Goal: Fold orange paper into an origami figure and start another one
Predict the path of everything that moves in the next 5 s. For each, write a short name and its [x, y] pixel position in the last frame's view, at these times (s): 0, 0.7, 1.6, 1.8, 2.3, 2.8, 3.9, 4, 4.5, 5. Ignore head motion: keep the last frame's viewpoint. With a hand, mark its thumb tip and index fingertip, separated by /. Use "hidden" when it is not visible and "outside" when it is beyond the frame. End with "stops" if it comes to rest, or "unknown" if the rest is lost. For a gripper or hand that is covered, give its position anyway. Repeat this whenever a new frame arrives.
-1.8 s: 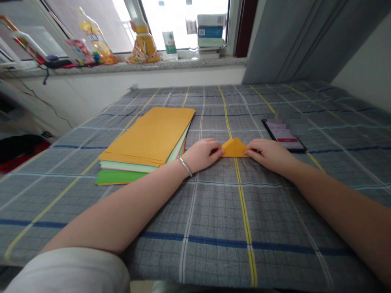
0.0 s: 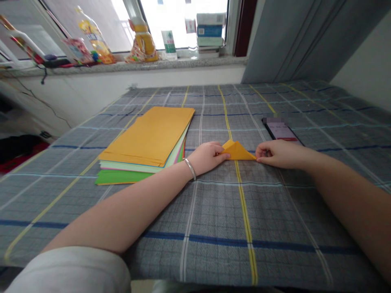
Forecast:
left hand: [229, 155]/[219, 164] [218, 154]/[211, 159] [221, 151]/[229, 147] [229, 155]/[232, 148] [230, 154]/[232, 142] stops
right hand: [258, 160]/[258, 161] [242, 151]/[245, 156] [241, 151]/[241, 148] [242, 151]/[238, 147] [242, 151]/[237, 147] [245, 148]/[241, 149] [244, 160]/[244, 164] [245, 160]/[245, 164] [254, 160]/[251, 164] [261, 150]/[257, 155]

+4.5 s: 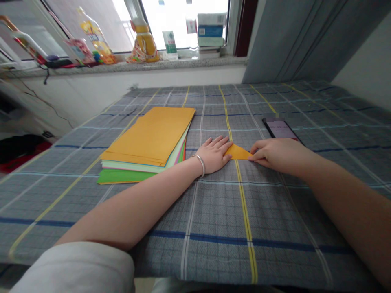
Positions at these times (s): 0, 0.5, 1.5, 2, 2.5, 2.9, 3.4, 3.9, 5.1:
folded orange origami paper: [236, 152] [237, 152] [231, 150] [230, 151] [230, 151] [230, 151] [233, 141] [234, 141] [238, 143]
left hand: [231, 155]/[232, 142] [232, 155]/[232, 142] [217, 157]/[227, 139] [209, 158]/[222, 138] [222, 157]/[227, 149] [227, 156]/[231, 145] [232, 147]/[222, 115] [236, 152]/[241, 122] [228, 146]/[241, 130]
right hand: [255, 160]/[252, 164] [262, 150]/[258, 154] [242, 156]/[245, 153] [241, 156]/[244, 153] [237, 158]/[230, 152] [235, 156]/[231, 151] [237, 151]/[234, 135] [238, 152]/[235, 123] [247, 146]/[238, 122]

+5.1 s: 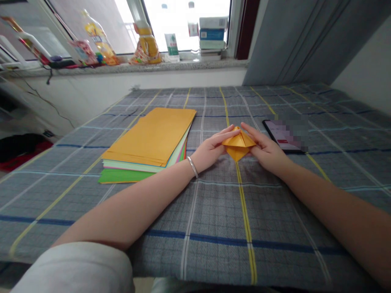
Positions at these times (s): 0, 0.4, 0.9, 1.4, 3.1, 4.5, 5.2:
folded orange origami paper: [238, 145] [235, 152] [235, 156] [238, 155] [234, 155] [238, 141] [235, 150]
left hand: [229, 147]/[242, 131] [226, 151]/[236, 140] [224, 152]/[234, 151] [232, 157]/[235, 150] [232, 161]/[220, 161] [232, 144]/[236, 142] [238, 152]/[235, 153]
right hand: [247, 148]/[239, 124] [244, 153]/[231, 138] [243, 152]/[234, 151] [233, 161]/[233, 145] unknown

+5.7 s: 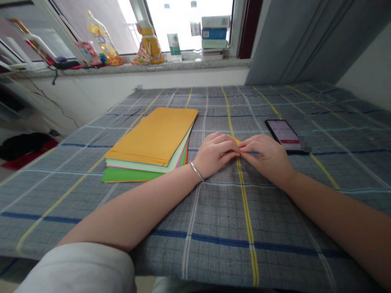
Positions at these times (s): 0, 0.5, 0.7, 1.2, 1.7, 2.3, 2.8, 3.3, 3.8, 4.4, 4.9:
folded orange origami paper: [238, 145] [236, 136] [237, 134] [233, 134] [237, 139] [235, 146] [236, 142] [235, 147] [236, 153] stops
left hand: [241, 152]/[238, 154] [233, 146]/[236, 142] [231, 145]/[236, 143] [221, 143]/[225, 141] [219, 138]/[220, 137] [217, 149]/[210, 146] [216, 136]/[206, 134] [216, 139]/[207, 139] [224, 149]/[218, 142] [219, 146]/[209, 143] [215, 147]/[215, 147]
right hand: [241, 151]/[241, 155] [244, 148]/[245, 150] [247, 148]/[245, 150] [248, 145]/[242, 141] [256, 138]/[254, 139] [251, 147]/[253, 147] [253, 139]/[261, 140] [253, 144]/[257, 145] [248, 149]/[251, 147] [246, 145]/[259, 148] [248, 148]/[258, 149]

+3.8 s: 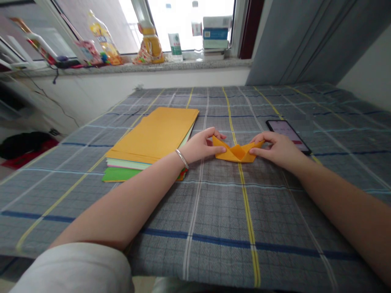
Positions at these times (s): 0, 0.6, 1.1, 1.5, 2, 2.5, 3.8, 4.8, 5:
left hand: [225, 149]/[219, 142] [220, 146]/[210, 143] [216, 148]/[215, 147] [219, 140]/[219, 133] [228, 152]/[231, 153] [230, 156]/[229, 157] [228, 152]/[226, 153] [216, 142]/[210, 145] [214, 143]/[208, 146]
right hand: [249, 150]/[252, 147] [247, 146]/[260, 148] [249, 149]/[258, 149] [253, 140]/[254, 144] [250, 155]/[250, 155] [248, 158]/[248, 160] [243, 151]/[244, 148] [243, 144]/[254, 152] [243, 145]/[254, 152]

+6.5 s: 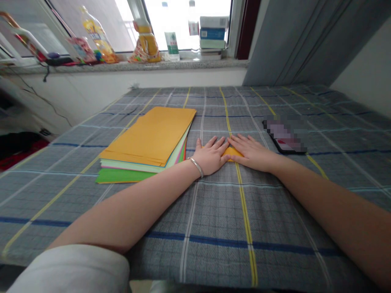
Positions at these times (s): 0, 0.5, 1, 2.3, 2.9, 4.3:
folded orange origami paper: [232, 154] [230, 155] [230, 155] [235, 148] [236, 144] [236, 132]
left hand: [231, 156]/[230, 142] [223, 154]/[223, 141] [216, 152]/[211, 140] [222, 154]/[225, 152] [228, 150]/[226, 149] unknown
right hand: [227, 158]/[226, 140] [235, 157]/[229, 143] [240, 157]/[237, 142] [248, 141]/[238, 141] [241, 151]/[237, 144] [242, 145]/[236, 138]

